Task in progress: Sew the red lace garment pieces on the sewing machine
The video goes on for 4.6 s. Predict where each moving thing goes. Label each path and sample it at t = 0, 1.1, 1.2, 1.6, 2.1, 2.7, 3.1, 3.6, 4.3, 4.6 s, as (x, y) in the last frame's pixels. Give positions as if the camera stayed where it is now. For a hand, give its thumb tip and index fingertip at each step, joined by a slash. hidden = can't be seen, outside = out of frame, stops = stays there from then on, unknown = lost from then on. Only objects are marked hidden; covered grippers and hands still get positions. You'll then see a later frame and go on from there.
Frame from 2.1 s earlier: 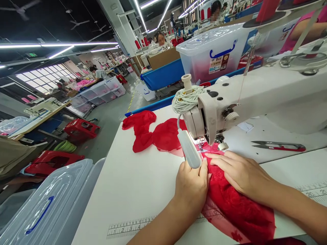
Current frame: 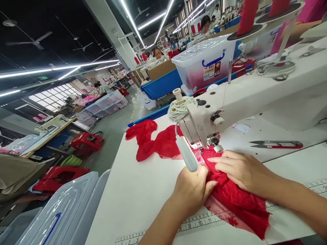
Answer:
red lace garment piece: (234, 195) (231, 190) (229, 188) (231, 186) (230, 188) (226, 183) (226, 183) (227, 183) (217, 169) (218, 160)
left hand: (216, 180)/(207, 178) (222, 187)/(206, 161) (221, 185)/(206, 160) (222, 189)/(209, 173) (230, 200)/(212, 168) (222, 189)/(207, 162) (225, 195)/(209, 169) (206, 188)/(212, 190) (201, 168)/(204, 174) (213, 163)/(201, 169)
right hand: (230, 170)/(220, 175) (224, 163)/(216, 168) (224, 162)/(215, 166) (223, 161)/(210, 166) (228, 165)/(211, 167) (227, 158)/(209, 160) (225, 161)/(211, 164) (239, 173)/(236, 181) (218, 167)/(226, 171) (221, 158)/(219, 157)

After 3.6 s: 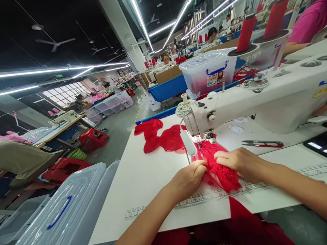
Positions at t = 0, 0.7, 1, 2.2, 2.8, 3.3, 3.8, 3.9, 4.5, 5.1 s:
red lace garment piece: (219, 169) (211, 158) (213, 151) (215, 166) (215, 169) (216, 169) (214, 167) stops
left hand: (201, 170)/(206, 174) (199, 157)/(200, 161) (208, 152)/(198, 157) (203, 155)/(202, 160) (196, 162)/(204, 155) (196, 162)/(204, 154) (191, 161)/(201, 153) (192, 160)/(202, 152) (196, 159)/(202, 155) (197, 157)/(201, 161)
right hand: (229, 163)/(226, 168) (212, 157)/(218, 160) (215, 149)/(214, 149) (223, 154)/(217, 164) unknown

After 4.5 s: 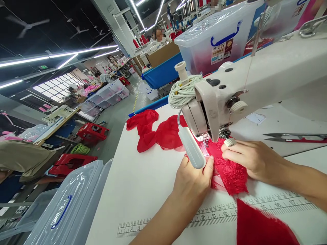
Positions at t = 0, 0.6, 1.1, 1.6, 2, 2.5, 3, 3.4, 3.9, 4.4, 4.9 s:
red lace garment piece: (228, 171) (229, 172) (231, 170) (231, 170) (229, 167) (226, 165) (225, 166) (222, 157) (222, 159) (223, 163) (224, 165)
left hand: (201, 164)/(210, 157) (203, 161)/(208, 166) (239, 201)/(213, 158) (243, 205)/(213, 158) (236, 196)/(211, 156) (231, 186)/(209, 153) (208, 164)/(215, 164) (209, 163)/(214, 160) (210, 165)/(211, 174) (206, 170)/(214, 180) (237, 196)/(221, 179)
right hand: (238, 155)/(232, 166) (235, 157)/(236, 169) (232, 155)/(235, 167) (232, 152)/(236, 165) (230, 151)/(233, 163) (237, 154)/(230, 160) (231, 160)/(216, 159) (223, 154)/(223, 162) (227, 164)/(217, 160) (231, 161)/(225, 166) (241, 165)/(231, 171)

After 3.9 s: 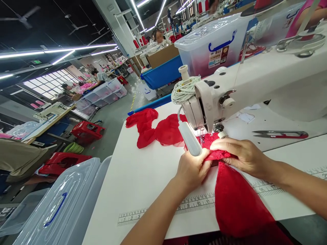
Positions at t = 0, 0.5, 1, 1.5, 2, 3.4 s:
red lace garment piece: (216, 151) (217, 155) (218, 157) (216, 146) (217, 143) (219, 159)
left hand: (206, 157)/(207, 165) (202, 162)/(209, 170) (228, 182)/(215, 169) (201, 145)/(206, 148) (202, 147)/(204, 150) (230, 185)/(213, 154)
right hand: (220, 155)/(211, 152) (224, 154)/(219, 158) (232, 157)/(223, 162) (219, 147)/(224, 154) unknown

